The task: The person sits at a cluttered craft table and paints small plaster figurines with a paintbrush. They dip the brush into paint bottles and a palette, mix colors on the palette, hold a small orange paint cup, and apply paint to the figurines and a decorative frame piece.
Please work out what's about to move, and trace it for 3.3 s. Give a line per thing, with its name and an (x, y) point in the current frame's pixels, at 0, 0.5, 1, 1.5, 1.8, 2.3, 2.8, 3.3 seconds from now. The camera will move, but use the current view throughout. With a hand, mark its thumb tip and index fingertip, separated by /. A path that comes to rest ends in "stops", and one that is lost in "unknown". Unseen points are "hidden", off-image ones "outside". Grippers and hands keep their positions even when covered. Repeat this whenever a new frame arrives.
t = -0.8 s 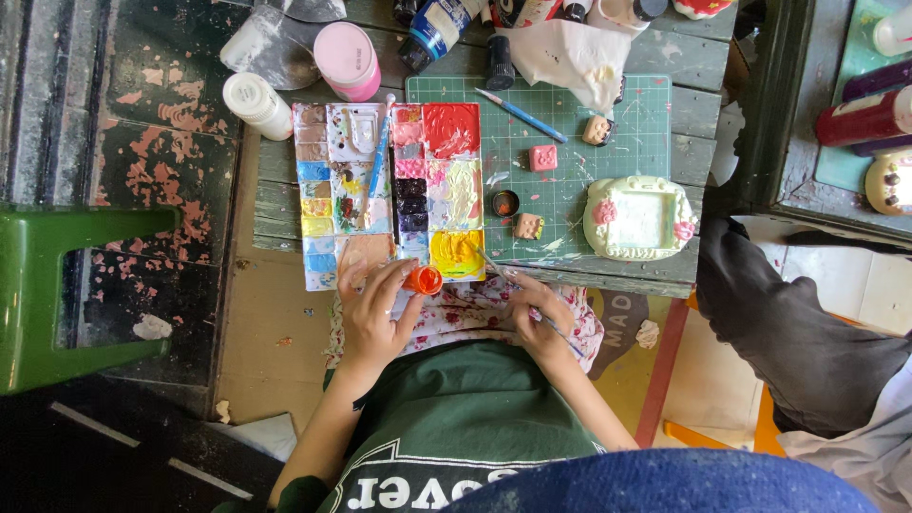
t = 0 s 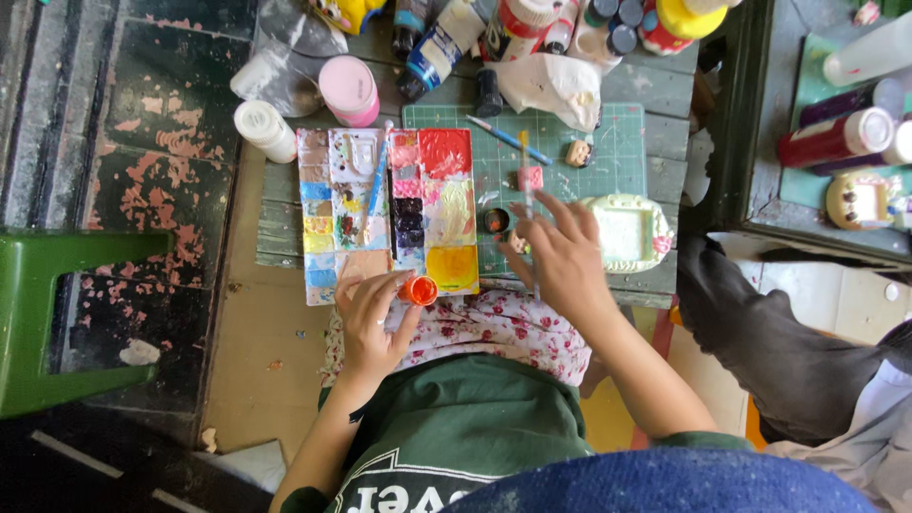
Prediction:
small orange paint pot: (418, 291) (440, 277) (461, 283) (462, 292) (470, 284) (487, 284) (491, 256) (410, 153)
black paint pot lid: (496, 221) (479, 255) (490, 282) (488, 290) (499, 283) (506, 270) (513, 256) (425, 146)
thin paintbrush with yellow tip: (530, 214) (511, 246) (544, 269) (546, 276) (566, 264) (538, 258) (540, 239) (618, 227)
left hand: (420, 303)/(405, 275) (444, 292)/(428, 261) (457, 304)/(463, 267) (467, 292)/(472, 279) (481, 304)/(477, 271) (495, 300)/(501, 271) (508, 268)/(520, 265) (445, 164)/(425, 142)
right hand: (513, 247)/(525, 231) (482, 273)/(503, 259) (485, 305)/(534, 289) (491, 313)/(534, 293) (505, 313)/(553, 297) (507, 279)/(518, 269) (508, 274)/(532, 257) (664, 279)/(605, 235)

